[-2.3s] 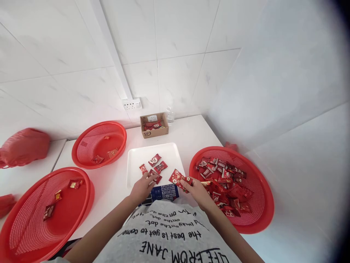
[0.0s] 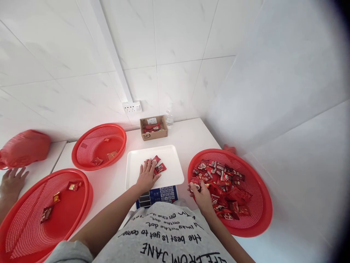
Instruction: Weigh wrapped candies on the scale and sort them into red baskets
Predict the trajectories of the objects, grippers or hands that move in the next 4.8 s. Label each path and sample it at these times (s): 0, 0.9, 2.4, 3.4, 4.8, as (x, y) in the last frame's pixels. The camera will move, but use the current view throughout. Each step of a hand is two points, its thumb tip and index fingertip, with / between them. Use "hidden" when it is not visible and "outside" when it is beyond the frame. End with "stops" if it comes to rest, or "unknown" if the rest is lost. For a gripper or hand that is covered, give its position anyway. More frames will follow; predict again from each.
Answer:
left hand: (159, 174)/(155, 161) (163, 169)/(160, 159) (162, 168)/(160, 157) (162, 170)/(160, 159) (162, 170)/(161, 166)

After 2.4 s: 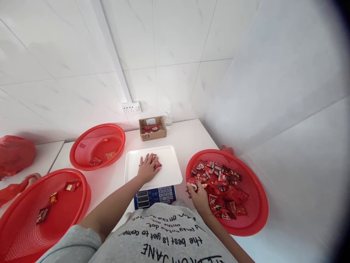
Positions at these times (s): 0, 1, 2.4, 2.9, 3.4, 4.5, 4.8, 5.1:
left hand: (160, 168)/(159, 157) (161, 170)/(159, 160) (161, 170)/(160, 166) (161, 167)/(158, 157) (160, 172)/(159, 161) (161, 171)/(159, 159) (158, 174)/(159, 160) (158, 166)/(151, 155)

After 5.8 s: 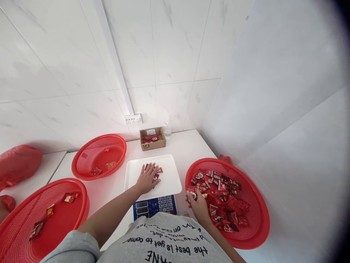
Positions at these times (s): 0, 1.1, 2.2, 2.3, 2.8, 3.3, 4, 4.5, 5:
red candy packet with white print: (191, 193) (191, 193) (192, 193) (192, 193) (191, 193) (191, 193) (192, 193) (190, 193) (164, 213)
left hand: (160, 180)/(159, 167) (161, 174)/(157, 163) (156, 173)/(151, 162) stops
right hand: (187, 190)/(189, 194) (187, 191)/(189, 193) (187, 191)/(189, 194) (187, 191)/(189, 194) (187, 190)/(189, 194) (187, 190)/(189, 193) (187, 190)/(190, 194) (186, 193)/(185, 192) (160, 221)/(156, 206)

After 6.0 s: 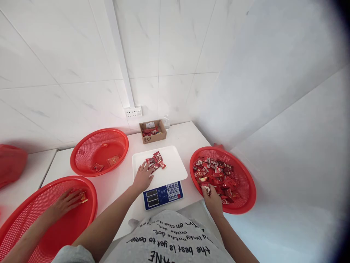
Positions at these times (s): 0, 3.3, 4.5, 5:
left hand: (152, 175)/(154, 169) (99, 165)/(86, 154) unknown

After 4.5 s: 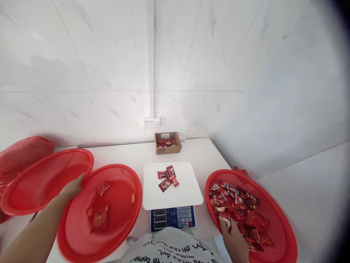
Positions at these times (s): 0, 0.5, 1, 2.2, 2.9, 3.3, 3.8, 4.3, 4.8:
red candy packet with white print: (225, 221) (225, 221) (224, 217) (220, 213) stops
small red plastic basket: hidden (112, 162) (121, 161) (118, 157) stops
small orange-red candy: (175, 182) (175, 182) (175, 182) (175, 182) (175, 182) (175, 182) (176, 181) (166, 181) (144, 175)
red and white wrapped candy: (171, 172) (171, 172) (171, 172) (171, 172) (171, 172) (171, 172) (173, 173) (151, 169) (130, 165)
dark red wrapped candy: (162, 175) (162, 175) (162, 175) (164, 175) (121, 159) stops
red and white wrapped candy: (165, 185) (165, 185) (165, 185) (165, 185) (167, 184) (158, 173) (131, 163) stops
right hand: (221, 218)/(223, 218) (221, 219)/(224, 217) (219, 214)/(223, 214) (217, 209)/(219, 209) stops

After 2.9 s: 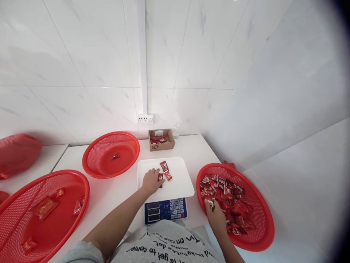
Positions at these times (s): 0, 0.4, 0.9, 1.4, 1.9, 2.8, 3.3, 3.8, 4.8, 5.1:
red candy packet with white print: (209, 204) (209, 203) (209, 204) (209, 205) (210, 204) (160, 187) (156, 178) stops
small orange-red candy: (168, 175) (168, 175) (169, 176) (160, 177) (138, 171) (103, 162) stops
red and white wrapped candy: (164, 167) (164, 167) (166, 168) (145, 165) (124, 162) (121, 164) stops
red and white wrapped candy: (160, 179) (152, 169) (124, 161) stops
handful of red wrapped candies: hidden hidden hidden hidden hidden hidden hidden hidden (207, 189) (170, 194)
left hand: (162, 178)/(160, 171) (150, 172)/(152, 164) (171, 180)/(173, 168) (159, 172)/(162, 174) (125, 160)/(122, 157) (160, 187)/(160, 187) (157, 189)/(150, 181) (155, 188)/(151, 182) (170, 198)/(168, 190) (175, 197)/(170, 180)
right hand: (206, 200)/(208, 200) (207, 200)/(209, 199) (206, 200)/(209, 199) (206, 200)/(209, 199) (206, 200)/(209, 200) (186, 207)/(185, 197) (203, 198)/(200, 193) unknown

